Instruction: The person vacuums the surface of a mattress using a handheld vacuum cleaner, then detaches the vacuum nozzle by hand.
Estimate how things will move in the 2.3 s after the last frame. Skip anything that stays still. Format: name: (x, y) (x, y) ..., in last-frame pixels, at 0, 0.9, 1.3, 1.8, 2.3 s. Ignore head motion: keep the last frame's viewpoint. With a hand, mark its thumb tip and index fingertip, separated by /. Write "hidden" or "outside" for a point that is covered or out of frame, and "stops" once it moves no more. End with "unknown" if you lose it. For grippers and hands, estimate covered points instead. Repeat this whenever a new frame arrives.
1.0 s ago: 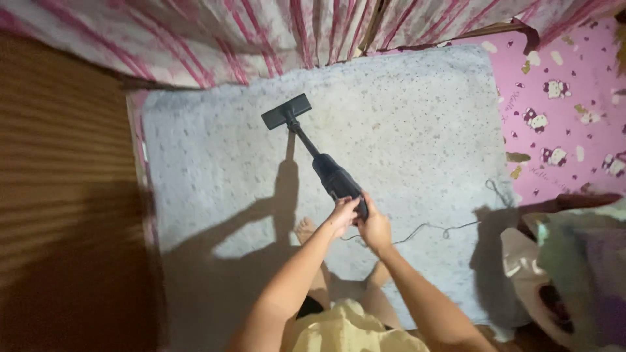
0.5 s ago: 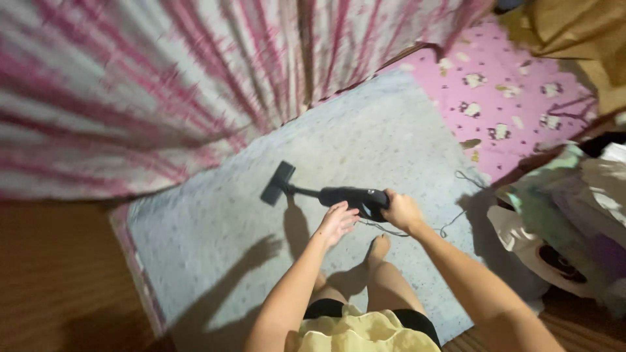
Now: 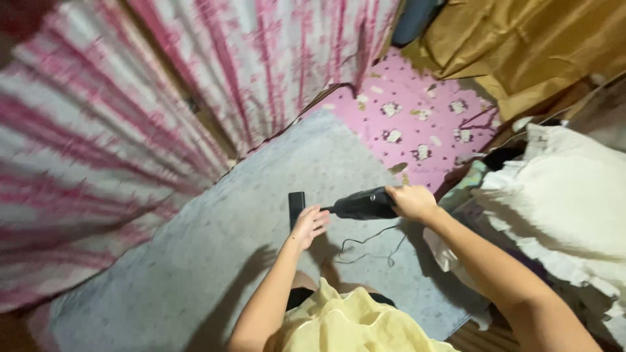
black handheld vacuum cleaner: (358, 205) (396, 37) (406, 2) outside outside
left hand: (317, 205)/(321, 203) (390, 57)/(383, 34) (406, 28)/(395, 2) outside outside
right hand: (393, 205)/(390, 193) (414, 25)/(411, 25) outside outside outside

